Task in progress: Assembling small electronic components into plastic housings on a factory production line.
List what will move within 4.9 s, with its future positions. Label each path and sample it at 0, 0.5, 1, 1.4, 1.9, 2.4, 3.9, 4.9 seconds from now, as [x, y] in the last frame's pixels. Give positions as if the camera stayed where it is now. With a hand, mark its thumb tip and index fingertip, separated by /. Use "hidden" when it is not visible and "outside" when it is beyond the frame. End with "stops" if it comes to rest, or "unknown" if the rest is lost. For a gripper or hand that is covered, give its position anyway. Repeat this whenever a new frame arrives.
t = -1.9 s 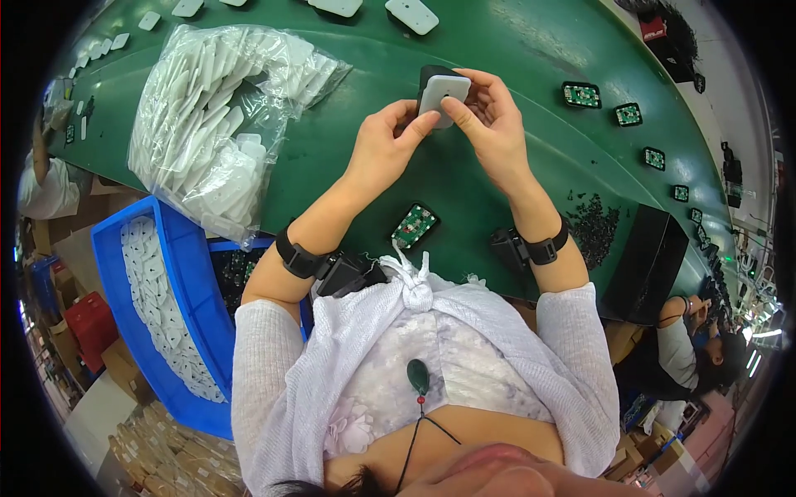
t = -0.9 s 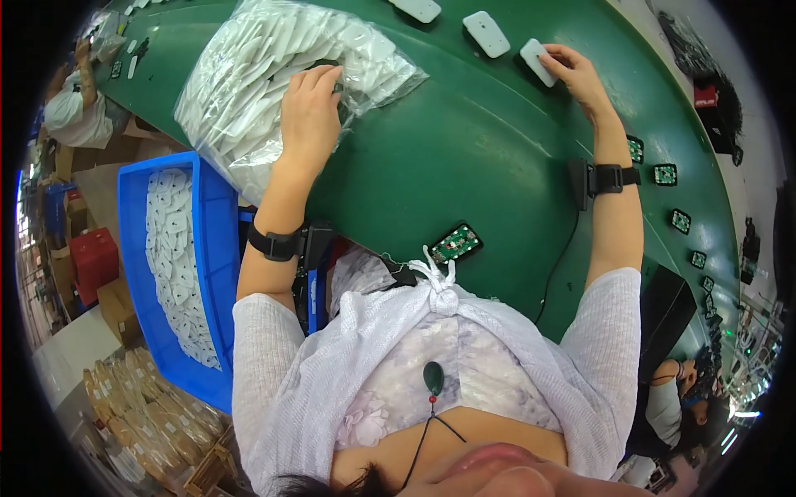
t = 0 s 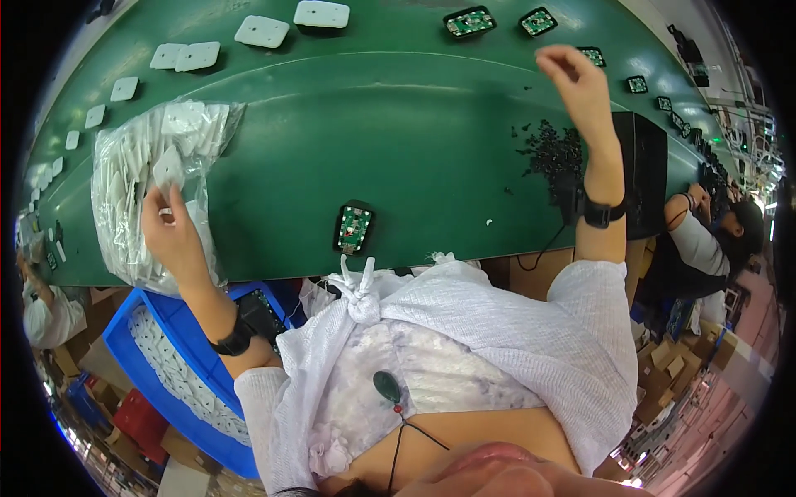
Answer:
white plastic cover: [168, 171] [297, 150] [320, 136] [327, 109] [329, 111] [322, 117] [305, 126] [320, 136]
black housing with circuit board: [469, 22] [469, 22] [469, 22] [469, 22] [469, 22] [469, 22] [406, 35] [314, 132]
small black button: hidden hidden [368, 113] [325, 122] [327, 128] [324, 133] [303, 123] hidden
left hand: [175, 186]/[163, 181] [306, 161]/[281, 119] [309, 136]/[305, 122] [323, 131]/[326, 120] [327, 137]/[327, 131] [324, 143]/[320, 137] [316, 125]/[280, 100] [297, 149]/[308, 112]
right hand: [537, 61]/[537, 51] [521, 129]/[524, 120] [385, 114]/[385, 109] [338, 132]/[342, 123] [341, 125]/[347, 120] [337, 131]/[342, 126] [405, 48]/[427, 24] [343, 131]/[320, 108]

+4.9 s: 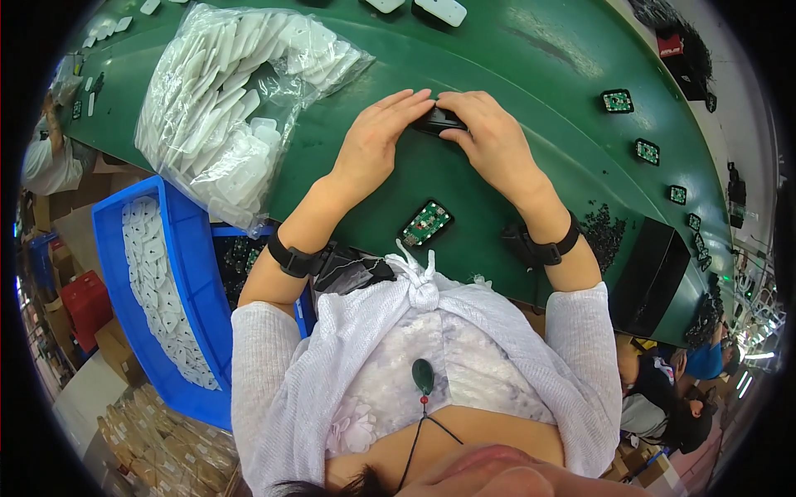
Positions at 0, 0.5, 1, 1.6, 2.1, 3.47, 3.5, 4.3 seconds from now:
black housing with white cover: [440, 9] [440, 9] [440, 9] [440, 9] [440, 9] [388, 74] [392, 74] [496, 35]
white plastic cover: [429, 124] [442, 117] [456, 110] [473, 41] [465, 31] [444, 14] stops
black housing with circuit board: [438, 119] [435, 116] [455, 98] [475, 45] [464, 36] [440, 19] stops
left hand: [398, 124]/[429, 98] [397, 134]/[431, 104] [436, 116]/[435, 108] [425, 105]/[427, 91] [426, 109]/[430, 98] [373, 67]/[372, 28] [373, 67]/[374, 30] [346, 90]/[336, 65]
right hand: [448, 130]/[443, 100] [448, 132]/[441, 105] [468, 111]/[469, 77] [474, 32]/[474, 13] [467, 15]/[470, 1] [415, 73]/[412, 31] [418, 75]/[414, 37] [504, 32]/[501, 30]

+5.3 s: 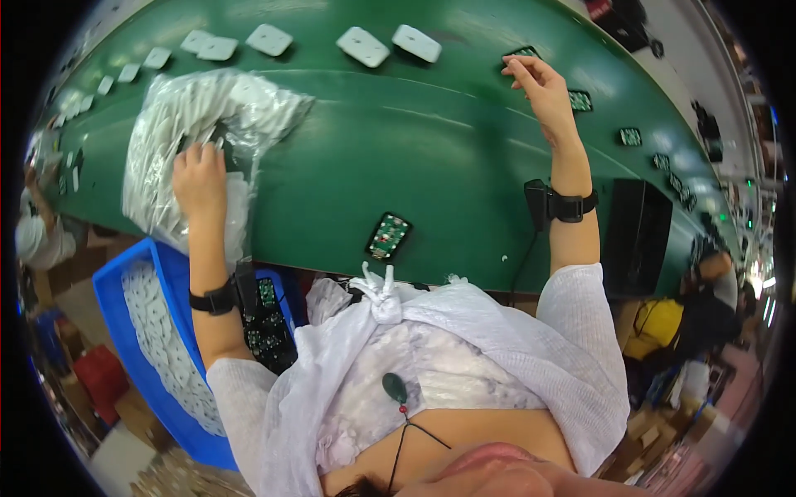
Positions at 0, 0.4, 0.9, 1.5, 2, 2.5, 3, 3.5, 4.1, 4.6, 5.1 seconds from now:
white plastic cover: hidden hidden [277, 146] [394, 137] [405, 135] [402, 134] [402, 145] [407, 154] [377, 148] [383, 143] [395, 159]
black housing with circuit board: [388, 236] [388, 236] [388, 236] [388, 236] [388, 236] [388, 236] [388, 236] [388, 236] [387, 245] [463, 166] [447, 153]
small black button: hidden hidden hidden [422, 156] [395, 150] [397, 147] hidden hidden [373, 142] [386, 149] [400, 157]
left hand: [219, 153]/[211, 147] [258, 143]/[260, 119] [264, 141]/[274, 129] [380, 150]/[383, 139] [390, 155]/[395, 153] [391, 156]/[393, 154] [393, 156]/[389, 154] [394, 163]/[391, 160] [361, 125]/[363, 121] [394, 159]/[375, 120] [379, 167]/[393, 125]
right hand: [514, 62]/[507, 59] [570, 138]/[571, 128] [554, 177]/[557, 169] [433, 158]/[426, 149] [408, 149]/[416, 145] [409, 151]/[422, 151] [401, 152]/[420, 135] [405, 164]/[417, 146] [408, 274]/[385, 249] [469, 171]/[482, 151] [463, 168]/[458, 137]

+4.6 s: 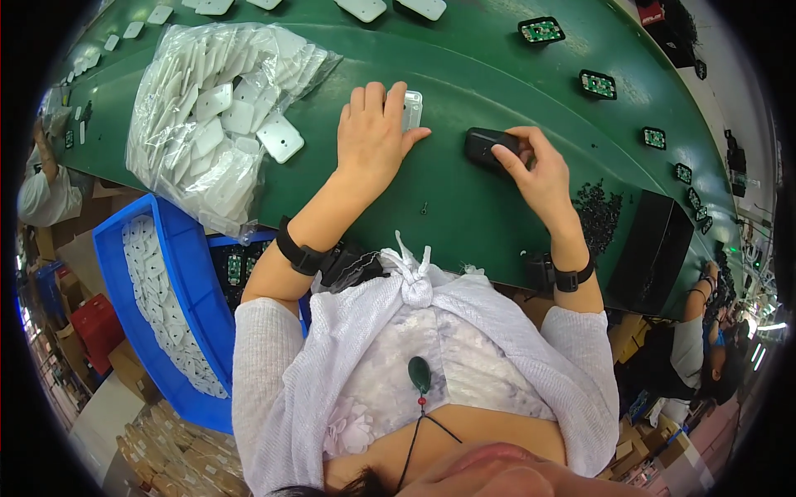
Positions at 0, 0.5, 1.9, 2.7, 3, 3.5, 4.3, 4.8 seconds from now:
white plastic cover: [409, 112] [420, 132] [436, 117] [450, 18] [445, 15] hidden hidden hidden
black housing with circuit board: [491, 148] [478, 133] [432, 109] [452, 24] [445, 20] hidden hidden hidden
white plastic cover: [280, 138] [280, 138] [280, 138] [280, 138] [278, 139] [276, 137] [443, 154] [444, 155]
small black button: [411, 119] [426, 130] hidden hidden hidden hidden hidden hidden
left hand: [418, 130]/[403, 86] [402, 137]/[423, 95] [414, 130]/[418, 119] [321, 140]/[309, 115] [292, 158]/[277, 128] [267, 152]/[266, 130] [426, 164]/[438, 152] [426, 163]/[430, 150]
right hand: [497, 154]/[513, 135] [492, 151]/[493, 118] [437, 118]/[441, 85] [448, 13]/outside [441, 10]/outside [432, 114]/[429, 94] [445, 166]/[450, 155] [447, 160]/[453, 152]

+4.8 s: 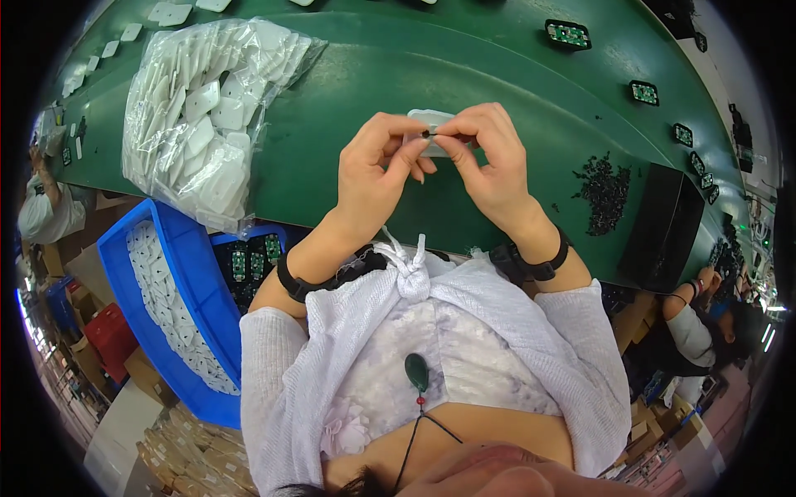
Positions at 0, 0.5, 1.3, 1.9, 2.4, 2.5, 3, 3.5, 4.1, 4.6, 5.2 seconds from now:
white plastic cover: [432, 132] [432, 120] [447, 132] [411, 105] [413, 93] [436, 100] [431, 116] [438, 106] [446, 95] [426, 49] outside
black housing with circuit board: hidden hidden hidden hidden [489, 88] [497, 90] [449, 102] [436, 111] [441, 85] [428, 53] outside
small black button: [427, 133] [425, 129] [431, 137] [406, 102] [413, 89] [443, 100] hidden hidden hidden hidden hidden
left hand: [420, 143]/[423, 130] [421, 140]/[422, 136] [423, 143]/[428, 136] [395, 81]/[396, 76] [423, 126]/[405, 80] [419, 123]/[419, 83] [399, 118]/[422, 80] [388, 122]/[428, 94] [434, 112]/[421, 93] [407, 88]/[398, 69] [217, 129]/[221, 97]
right hand: [441, 138]/[447, 130] [436, 138]/[442, 129] [441, 142]/[463, 139] outside [496, 93]/[494, 74] [517, 92]/[519, 67] [475, 122]/[467, 89] [461, 130]/[449, 100] [462, 102]/[457, 61] [436, 44]/[438, 13] outside

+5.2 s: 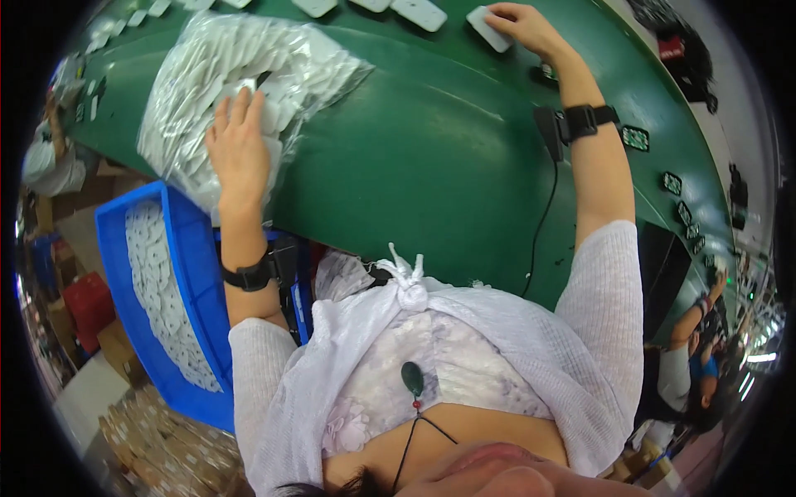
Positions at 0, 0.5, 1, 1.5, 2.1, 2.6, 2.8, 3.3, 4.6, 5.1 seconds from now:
white plastic cover: [490, 29] [466, 26] stops
black housing with circuit board: [488, 32] [468, 33] [468, 33] [468, 33] [468, 33] [468, 33] [468, 33] [468, 33] [468, 33] hidden
white plastic cover: hidden [239, 96] [339, 102] [461, 178] [464, 167] [464, 152] [462, 152] [468, 173] [455, 141] [445, 147]
black housing with circuit board: [547, 75] [547, 75] [547, 75] [547, 75] [547, 75] [547, 75] [547, 75] [547, 75] [518, 140] [466, 148]
small black button: hidden hidden hidden [529, 185] [465, 169] [456, 163] hidden hidden [459, 141] hidden
left hand: [246, 126]/[256, 95] [249, 122]/[255, 92] [327, 108]/[327, 85] [449, 174]/[458, 151] [452, 168]/[466, 161] [452, 168]/[454, 165] [450, 166]/[450, 165] [453, 176]/[452, 176] [435, 158]/[453, 129] [417, 146]/[447, 120]
right hand: [487, 17]/[486, 15] [587, 57]/[583, 48] [576, 228]/[582, 220] [534, 194]/[538, 181] [472, 172]/[476, 166] [467, 165]/[475, 163] [461, 166]/[470, 165] [466, 178]/[485, 171] [520, 151]/[529, 124] [477, 161]/[477, 128]

